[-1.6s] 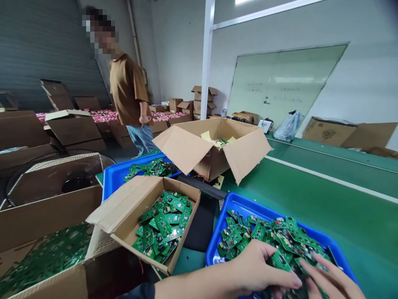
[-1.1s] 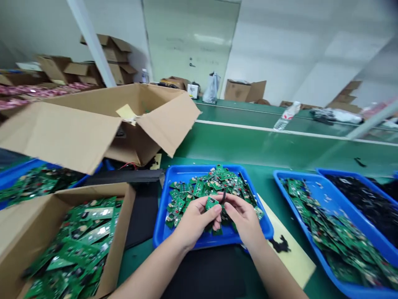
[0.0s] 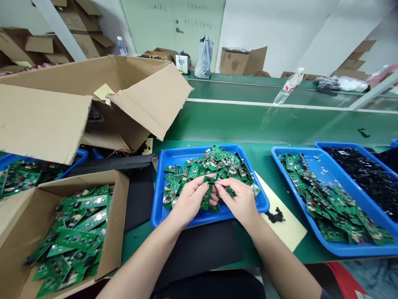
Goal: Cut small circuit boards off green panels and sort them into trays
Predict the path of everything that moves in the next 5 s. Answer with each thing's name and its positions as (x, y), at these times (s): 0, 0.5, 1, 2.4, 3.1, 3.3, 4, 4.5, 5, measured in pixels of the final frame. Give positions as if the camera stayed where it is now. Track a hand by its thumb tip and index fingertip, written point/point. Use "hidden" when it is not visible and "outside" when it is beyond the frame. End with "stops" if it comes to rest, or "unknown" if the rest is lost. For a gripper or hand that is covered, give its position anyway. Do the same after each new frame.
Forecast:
small green circuit board: (208, 191) (209, 192) (209, 192) (209, 178) (214, 182) (216, 183) (216, 187) (212, 185) (213, 185)
thin black foam strip: (213, 182) (214, 182) (214, 182) (235, 172) (231, 199) (233, 199) (230, 201) (220, 190) (221, 193)
left hand: (212, 183)/(219, 175) (213, 184)/(220, 177) (214, 181)/(221, 177) (210, 183)/(219, 173) (209, 187)/(221, 175) (212, 188)/(219, 174) (213, 193)/(218, 181) (213, 189)/(212, 178) (214, 190)/(211, 180)
right hand: (220, 186)/(215, 189) (219, 186)/(216, 192) (219, 186)/(216, 193) (241, 176)/(240, 170) (220, 189)/(220, 201) (221, 189)/(222, 203) (218, 192)/(221, 206) (218, 191)/(214, 190) (223, 192)/(227, 203)

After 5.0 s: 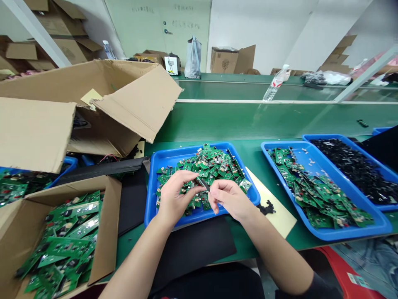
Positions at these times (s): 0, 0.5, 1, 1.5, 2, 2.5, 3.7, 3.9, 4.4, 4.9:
small green circuit board: (202, 184) (202, 183) (207, 188) (210, 192) (210, 203) (207, 194) (209, 189) (211, 190) (209, 191) (208, 193)
thin black foam strip: (210, 191) (209, 191) (210, 187) (213, 182) (215, 188) (214, 187) (213, 195) (213, 192) (209, 184) (208, 186)
left hand: (204, 188)/(200, 179) (202, 187)/(198, 177) (209, 201)/(209, 183) (211, 202)/(217, 190) (213, 205)/(221, 205) (215, 202)/(217, 189) (209, 196)/(212, 181) (210, 199)/(212, 181) (207, 192)/(213, 176) (207, 192)/(209, 185)
right hand: (210, 190)/(216, 200) (209, 190)/(217, 200) (210, 187)/(214, 194) (216, 183)/(214, 185) (223, 183)/(218, 181) (229, 180)/(228, 164) (212, 194)/(218, 202) (211, 192)/(216, 198) (212, 190)/(212, 192) (211, 190)/(211, 194)

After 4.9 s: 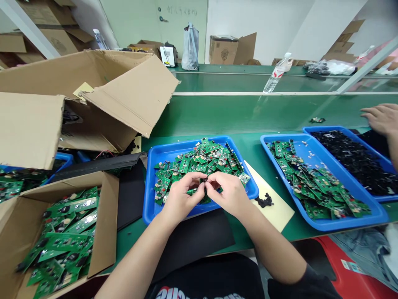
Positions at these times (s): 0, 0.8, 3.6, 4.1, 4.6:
small green circuit board: (205, 187) (191, 175) hidden hidden hidden
left hand: (204, 186)/(206, 179) (196, 177)/(195, 171) unknown
right hand: (208, 185)/(208, 188) (206, 185)/(210, 165) (312, 158)/(338, 136) (296, 165)/(332, 143) (291, 202)/(289, 185)

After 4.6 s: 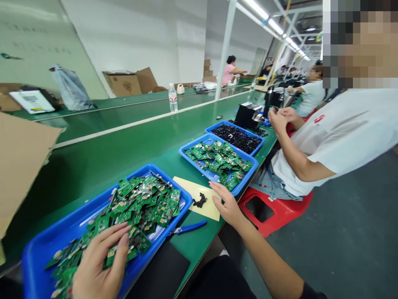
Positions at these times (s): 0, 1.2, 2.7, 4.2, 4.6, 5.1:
black foam sheet: (162, 272) (162, 272) outside outside outside outside
left hand: (129, 240)/(131, 232) (112, 255)/(120, 244) outside unknown
right hand: (213, 198)/(207, 186) (207, 203)/(215, 202) outside outside outside (162, 257)/(159, 256)

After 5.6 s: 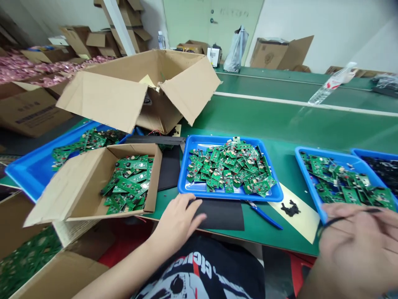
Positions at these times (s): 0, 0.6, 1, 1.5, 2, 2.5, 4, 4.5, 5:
small green circuit board: hidden (204, 168) (234, 155) (227, 160) (226, 169) (228, 169) (233, 167) (233, 167) (235, 161)
thin black foam strip: (343, 218) (264, 177) (249, 147) (247, 149) (236, 157) (234, 157) (238, 159) (239, 160) (241, 156)
left hand: (201, 211)/(199, 199) (202, 177)/(201, 176) (239, 167)/(228, 176) (231, 147)/(236, 146) (230, 160)/(239, 155) (233, 162)/(244, 159) (238, 161)/(236, 174) (236, 160)/(240, 169) (235, 166)/(243, 147)
right hand: (339, 209)/(353, 209) (262, 183)/(263, 175) (243, 155)/(249, 146) (250, 155)/(248, 152) (242, 164)/(244, 143) (239, 165)/(239, 143) (248, 161)/(237, 157) (249, 159)/(248, 145) (244, 162)/(243, 161)

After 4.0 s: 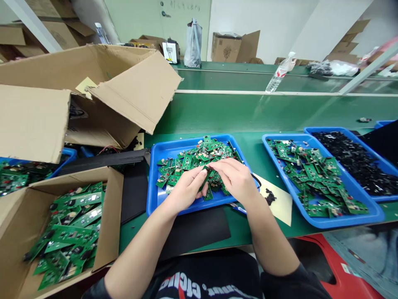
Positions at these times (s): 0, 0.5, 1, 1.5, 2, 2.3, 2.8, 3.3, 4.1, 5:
small green circuit board: (205, 179) (205, 179) (206, 170) (204, 169) (196, 165) (207, 172) (207, 172) (209, 173) (211, 181) (207, 175)
thin black foam strip: (208, 169) (209, 170) (211, 164) (210, 165) (229, 152) (217, 177) (225, 196) (227, 199) (217, 167) (218, 171)
left hand: (209, 171)/(209, 186) (206, 171)/(213, 178) (207, 176)/(211, 154) (205, 173)/(209, 156) (194, 169)/(197, 153) (202, 175)/(211, 164) (201, 174)/(209, 163) (211, 183)/(213, 162) (212, 185)/(215, 165) (207, 179)/(217, 170)
right hand: (219, 169)/(207, 167) (219, 168)/(213, 153) (215, 170)/(214, 170) (215, 172)/(209, 174) (246, 167)/(237, 158) (213, 175)/(207, 169) (213, 176)/(214, 182) (212, 176)/(216, 179) (222, 170)/(216, 169) (270, 160)/(266, 152)

